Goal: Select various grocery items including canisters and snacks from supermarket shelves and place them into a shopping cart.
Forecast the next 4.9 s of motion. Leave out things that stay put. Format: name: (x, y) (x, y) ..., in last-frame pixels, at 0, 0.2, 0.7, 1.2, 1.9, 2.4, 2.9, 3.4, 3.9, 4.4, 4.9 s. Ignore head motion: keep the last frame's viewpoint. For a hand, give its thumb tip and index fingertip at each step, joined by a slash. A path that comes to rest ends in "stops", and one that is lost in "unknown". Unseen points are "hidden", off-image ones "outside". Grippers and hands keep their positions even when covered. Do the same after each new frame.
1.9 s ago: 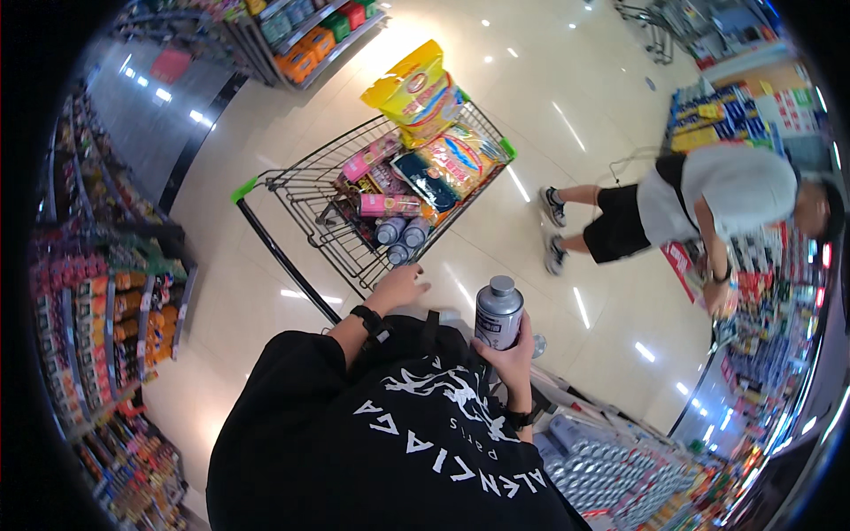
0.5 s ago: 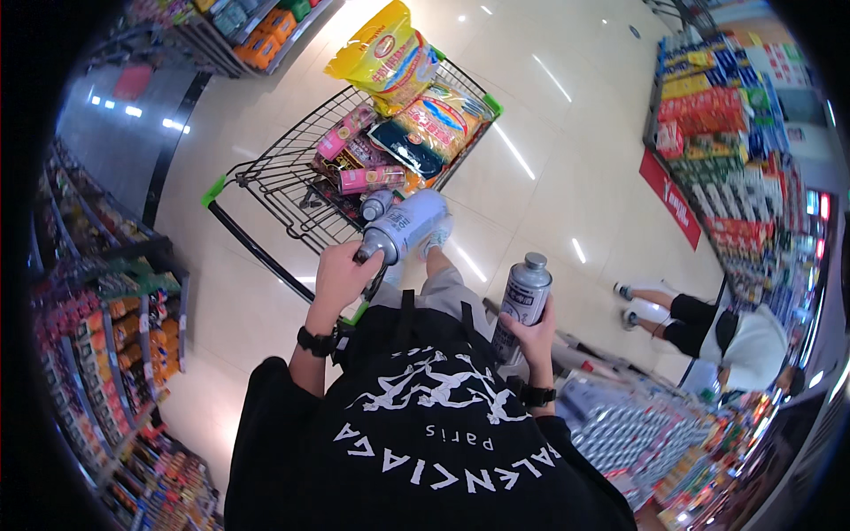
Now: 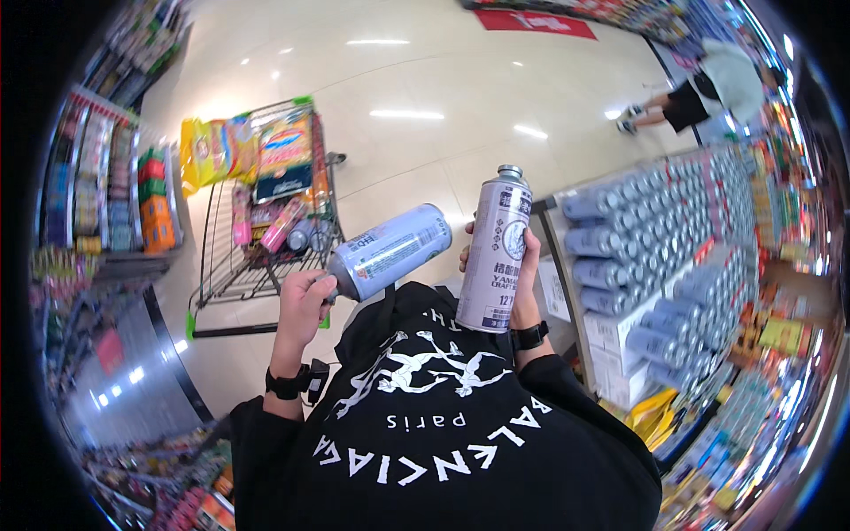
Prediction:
tall silver beer canister with dark purple label: (495, 252) (551, 299) (578, 396) (554, 437) (536, 446) (541, 448) (544, 437) (553, 399) (482, 349) (311, 222) (261, 225)
pale blue beer canister with silver cap: (389, 252) (454, 271) (544, 366) (644, 392) (655, 384) stops
left hand: (330, 278)/(326, 302) (400, 291)/(383, 310) (536, 371)/(524, 350) (639, 397)/(644, 374) (660, 393)/(667, 371) (661, 390)/(665, 367) (550, 355)/(552, 340) (463, 358)/(459, 339) (318, 336)/(309, 323) (253, 320)/(236, 316) (254, 321)/(247, 319)
right hand: (529, 228)/(474, 225) (592, 290)/(546, 272) (603, 403)/(591, 382) (576, 450)/(573, 428) (552, 466)/(553, 446) (559, 464)/(560, 452) (563, 445)/(565, 438) (588, 406)/(569, 384) (476, 355)/(498, 332) (298, 252)/(294, 201) (263, 228)/(240, 208)

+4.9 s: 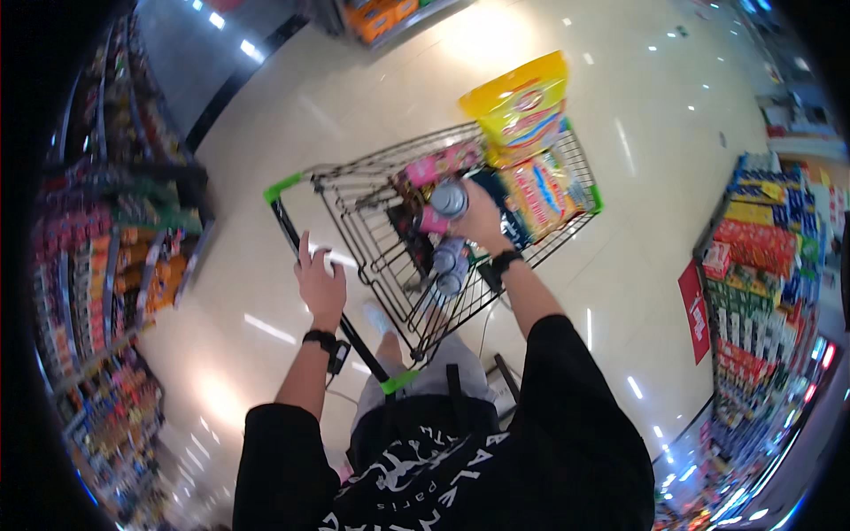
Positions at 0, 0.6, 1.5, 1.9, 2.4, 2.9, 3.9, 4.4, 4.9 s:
tall silver beer canister with dark purple label: (445, 206) (431, 195) stops
pale blue beer canister with silver cap: (453, 277) (441, 276) (508, 291) (495, 431) (338, 473) (323, 441) outside outside outside
pale blue beer canister with silver cap: (446, 256) (446, 256) (446, 256) (437, 263) (429, 258) (426, 266) (476, 456) (476, 497) (466, 515)
left hand: (333, 266)/(329, 254) (330, 269)/(327, 262) (381, 256)/(391, 237) (440, 292)/(429, 293) (425, 251)/(407, 252) (428, 269)/(410, 242) (484, 470)/(491, 449) (476, 504)/(487, 491) (464, 522)/(478, 512)
right hand: (446, 220)/(462, 178) (440, 242)/(455, 236) (504, 327)/(515, 315) (487, 450)/(494, 459) (338, 468)/(339, 479) (321, 443)/(317, 447) outside outside outside

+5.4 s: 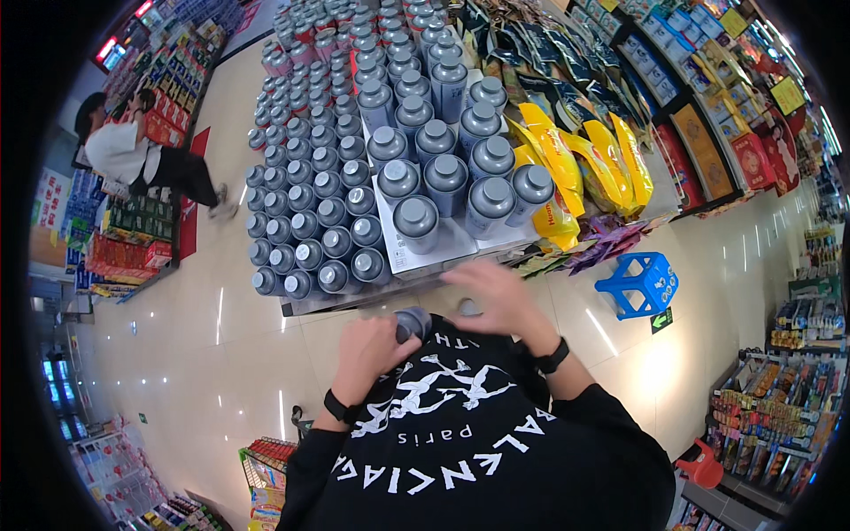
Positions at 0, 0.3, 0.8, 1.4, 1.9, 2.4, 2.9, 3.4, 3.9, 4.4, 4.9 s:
pale blue beer canister with silver cap: (410, 325) (442, 298) (471, 256) (450, 234) (449, 213) (454, 215) (454, 215) (454, 215) hidden hidden hidden
left hand: (415, 339)/(386, 335) (451, 306)/(421, 291) (438, 233)/(394, 207) (424, 258)/(390, 218) (425, 263)/(395, 225) (420, 271)/(388, 242) (398, 380)/(378, 374) (359, 433)/(349, 434) (365, 482)/(358, 486) (351, 488)/(351, 494) (362, 486)/(374, 511)
right hand: (462, 311)/(457, 270) (442, 319)/(436, 272) (456, 277)/(474, 226) (437, 253)/(448, 210) (439, 248)/(435, 223) (443, 257)/(437, 237) (399, 308)/(385, 302) (312, 400)/(297, 402) (293, 454)/(286, 458) (272, 462)/(268, 464) (285, 468)/(283, 470)

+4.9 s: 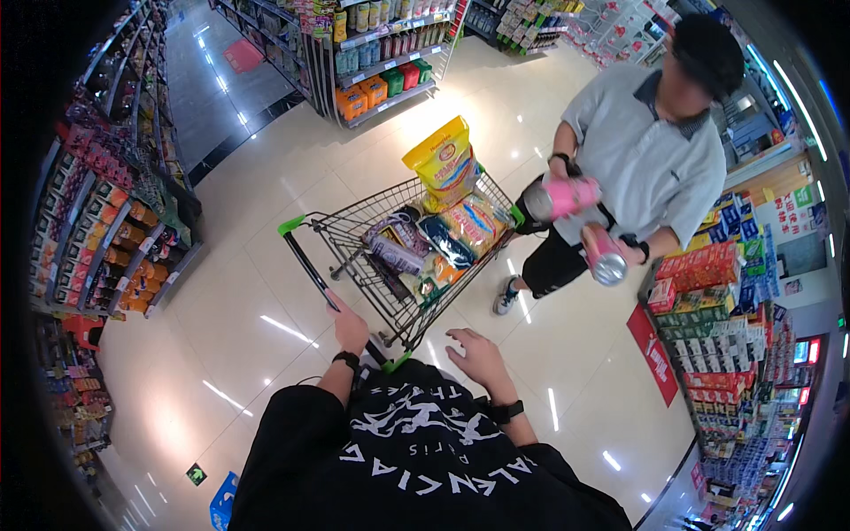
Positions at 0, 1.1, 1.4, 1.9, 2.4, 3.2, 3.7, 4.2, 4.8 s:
oatmeal bag with dark teal top: (464, 230) (462, 233) (466, 233) (468, 217) (484, 188) (465, 257) (649, 352) (682, 365) (689, 387)
orange and yellow snack bag: hidden hidden hidden hidden (454, 207) (378, 313) (595, 422) (623, 450) (663, 452)
left hand: (354, 317)/(325, 291) (368, 249)/(342, 243) (463, 236)/(443, 244) (472, 220)/(455, 225) (499, 197)/(486, 203) (604, 285)/(593, 299) (681, 339)/(687, 354) (703, 345)/(706, 348) (711, 371)/(722, 371)
right hand: (449, 350)/(451, 336) (489, 228)/(498, 217) (482, 229)/(496, 222) (494, 212)/(490, 218) (512, 190)/(493, 208) (459, 226)/(454, 254) (598, 366)/(588, 386) (619, 441)/(612, 450) (662, 447)/(655, 452)

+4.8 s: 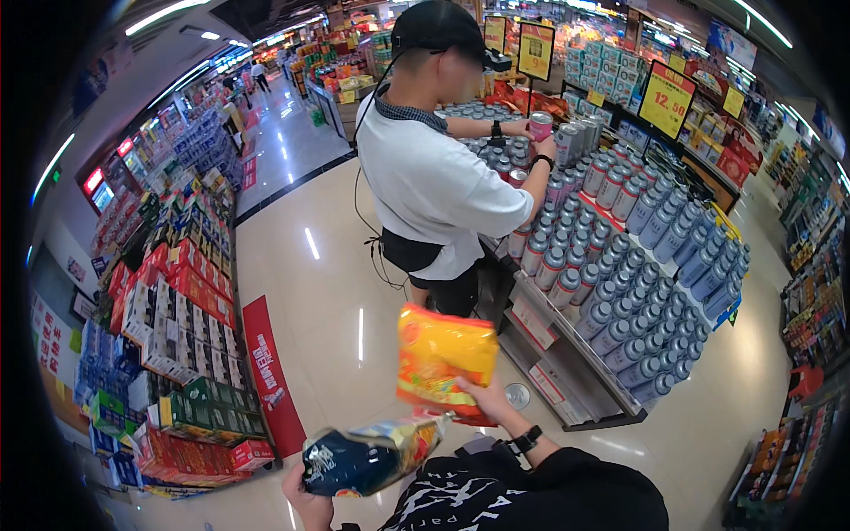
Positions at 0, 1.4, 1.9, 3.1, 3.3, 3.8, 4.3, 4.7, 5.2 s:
oatmeal bag with dark teal top: (372, 455) (257, 267) (243, 229) (293, 145) (291, 136) (321, 122) (364, 103) (390, 97) (426, 79)
orange and yellow snack bag: (446, 362) (325, 209) (316, 178) (330, 139) (330, 136) (321, 119) (353, 108) (382, 104) (422, 75)
left hand: (330, 474)/(291, 453) (243, 290)/(238, 287) (222, 243)/(232, 242) (280, 150)/(280, 153) (284, 141)/(283, 142) (327, 117)/(330, 119) (347, 109)/(351, 111) (369, 99)/(371, 101) (410, 81)/(412, 82)
right hand: (458, 380)/(459, 369) (327, 207)/(333, 205) (322, 162)/(321, 164) (328, 134)/(331, 133) (331, 128)/(332, 127) (325, 107)/(325, 107) (355, 94)/(369, 87) (379, 101)/(385, 104) (418, 71)/(429, 72)

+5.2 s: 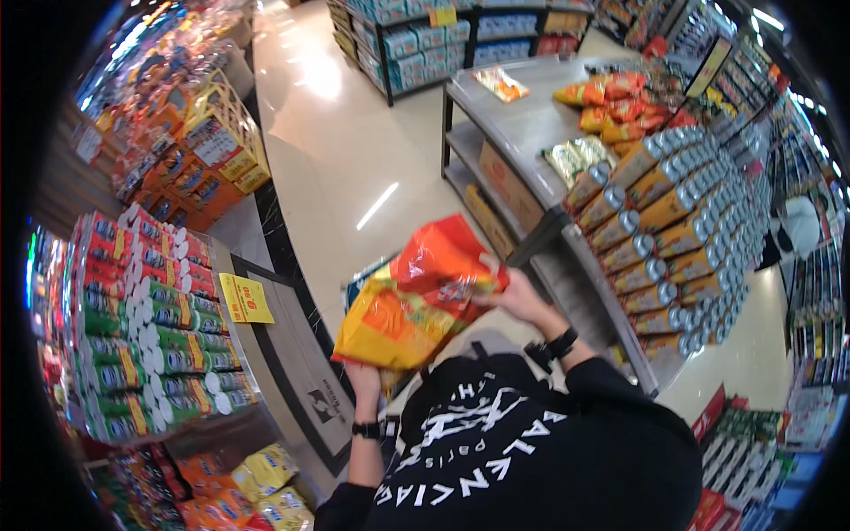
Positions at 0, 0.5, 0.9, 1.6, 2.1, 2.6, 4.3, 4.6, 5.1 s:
oatmeal bag with dark teal top: (365, 289) (362, 241) (357, 162) (419, 54) (469, 53) (463, 63) (510, 43) (534, 41) (608, 39)
orange and yellow snack bag: (418, 295) (451, 176) (552, 109) (576, 134) stops
left hand: (368, 349)/(363, 342) (343, 246)/(342, 255) (338, 163)/(336, 172) (392, 45)/(401, 51) (440, 64)/(447, 61) (438, 70)/(439, 72) (429, 51)/(426, 56) (459, 47)/(456, 52) (524, 33)/(522, 37)
right hand: (476, 301)/(475, 258) (471, 156)/(475, 150) (559, 89)/(566, 93) (432, 68)/(441, 70) (472, 64)/(480, 69) (467, 72)/(475, 77) (502, 48)/(512, 54) (525, 42)/(534, 49) (601, 39)/(609, 44)

